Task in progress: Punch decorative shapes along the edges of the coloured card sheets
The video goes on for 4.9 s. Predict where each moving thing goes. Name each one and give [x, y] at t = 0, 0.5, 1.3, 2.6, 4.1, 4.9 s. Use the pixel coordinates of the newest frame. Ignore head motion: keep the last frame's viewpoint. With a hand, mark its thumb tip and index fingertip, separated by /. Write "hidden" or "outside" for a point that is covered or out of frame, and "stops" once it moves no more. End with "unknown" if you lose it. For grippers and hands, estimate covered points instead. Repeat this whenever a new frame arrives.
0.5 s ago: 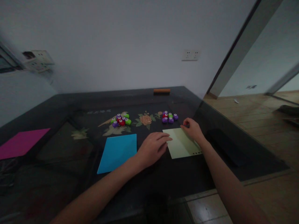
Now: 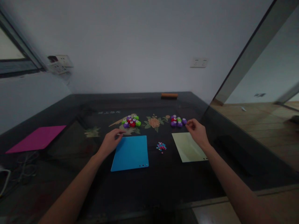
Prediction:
bright blue card sheet: [131, 152] [131, 152] [131, 152] [136, 142] [129, 124] [104, 118]
left hand: [123, 135]/[125, 133] [129, 144]/[129, 135] [130, 145]/[129, 136] [131, 145]/[132, 137] [132, 136]/[130, 141] [115, 127]/[116, 128]
right hand: [186, 126]/[187, 125] [141, 142]/[143, 134] [140, 146]/[142, 135] [146, 130]/[146, 128] [158, 130]/[159, 135] [137, 128]/[136, 126]

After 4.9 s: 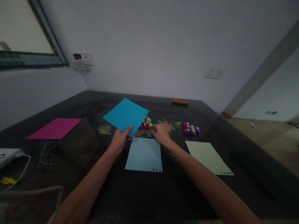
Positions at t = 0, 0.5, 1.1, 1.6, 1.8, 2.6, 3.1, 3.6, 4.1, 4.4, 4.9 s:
bright blue card sheet: [127, 116] [127, 115] [128, 116] [131, 118] [131, 118] [151, 126] [156, 131] [158, 134] [159, 134] [160, 135] [162, 137]
red craft punch: [145, 125] [146, 124] [147, 126] [148, 127] [150, 127] [184, 144] [180, 146] [183, 146] stops
left hand: [134, 126]/[133, 127] [134, 126]/[134, 127] [134, 126]/[135, 129] [138, 130]/[137, 131] [139, 130]/[137, 130] [158, 140]/[156, 140] [167, 146]/[167, 152] [169, 150]/[169, 156] [170, 151]/[170, 157] [171, 154]/[170, 160] [170, 154]/[169, 160]
right hand: [151, 130]/[150, 129] [146, 128]/[146, 123] [146, 129]/[148, 126] [146, 130]/[148, 128] [148, 130]/[150, 128] [181, 149]/[180, 141] [182, 148]/[176, 143] [184, 147]/[179, 143] stops

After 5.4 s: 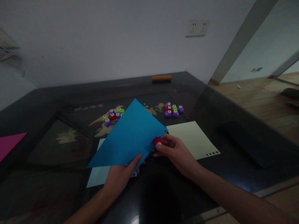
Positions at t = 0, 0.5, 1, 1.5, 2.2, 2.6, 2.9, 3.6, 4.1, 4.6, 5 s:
left hand: [141, 154]/[142, 162] [141, 154]/[142, 164] [141, 154]/[142, 166] [140, 155]/[142, 164] [141, 156]/[142, 166] [140, 160]/[141, 166] [140, 163]/[140, 164] [137, 167]/[141, 161] [138, 168]/[140, 162] [138, 155]/[137, 162] [141, 154]/[139, 172]

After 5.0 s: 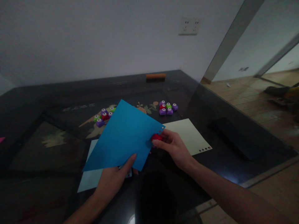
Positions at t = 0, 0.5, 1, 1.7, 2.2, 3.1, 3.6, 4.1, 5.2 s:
bright blue card sheet: [125, 136] [125, 138] [122, 137] [114, 131] [114, 130] [115, 130] [113, 130] [114, 132] [119, 129]
red craft punch: [156, 139] [155, 138] [154, 139] [157, 133] [155, 134] [155, 136] [154, 136] [159, 131] [181, 112]
left hand: [136, 154]/[134, 172] [134, 155]/[135, 172] [133, 153]/[133, 171] [128, 148]/[126, 164] [127, 148]/[126, 163] [128, 148]/[126, 165] [127, 147]/[128, 165] [132, 151]/[128, 166] [132, 148]/[131, 160]
right hand: [152, 142]/[152, 136] [152, 142]/[150, 135] [151, 145]/[151, 136] [160, 126]/[150, 131] [157, 129]/[151, 136] [154, 133]/[151, 140] [153, 137]/[148, 136] [155, 139]/[153, 127] [179, 113]/[181, 111]

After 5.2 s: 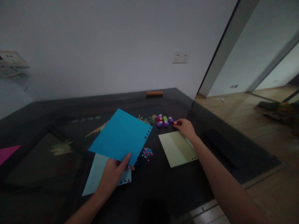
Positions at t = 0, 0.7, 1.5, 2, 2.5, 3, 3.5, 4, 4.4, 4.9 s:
bright blue card sheet: [122, 137] [129, 136] [144, 142] [148, 140] [173, 136] [180, 144] [180, 146] stops
left hand: [132, 153]/[131, 165] [133, 154]/[128, 169] [135, 158]/[132, 167] [133, 153]/[129, 141] [162, 145]/[163, 144] [171, 152]/[172, 152] [170, 154]/[172, 153] [169, 154]/[172, 152] [169, 154]/[172, 152] [171, 151]/[171, 144]
right hand: [174, 125]/[176, 123] [173, 125]/[174, 119] [156, 133]/[158, 130] [159, 132]/[160, 125] [184, 127]/[185, 123] [186, 134]/[185, 130] [187, 136]/[186, 131] [187, 136]/[186, 131] [186, 136]/[185, 131] [190, 132]/[188, 131]

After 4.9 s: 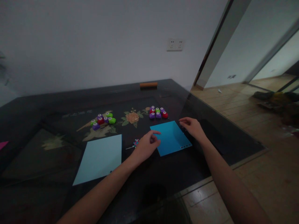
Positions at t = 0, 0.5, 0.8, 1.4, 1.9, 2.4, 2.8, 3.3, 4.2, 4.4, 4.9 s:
pale blue card sheet: [100, 157] [100, 157] [100, 157] [100, 157] [100, 157] [100, 157] [100, 157] [100, 157] [99, 156] [98, 155] [96, 150]
left hand: [160, 141]/[161, 135] [158, 137]/[154, 129] [157, 136]/[154, 129] [154, 140]/[155, 129] [89, 139]/[94, 135] [94, 141]/[99, 136] [100, 146]/[101, 135] [101, 150]/[102, 137] [93, 140]/[94, 135] [91, 138]/[92, 135] [88, 136]/[87, 131]
right hand: [181, 123]/[179, 122] [180, 124]/[178, 122] [180, 124]/[178, 122] [181, 123]/[179, 122] [179, 122]/[178, 122] [152, 120]/[151, 120] [115, 144]/[115, 132] [112, 151]/[112, 135] [113, 148]/[113, 135] [113, 140]/[116, 135] [108, 147]/[114, 146]

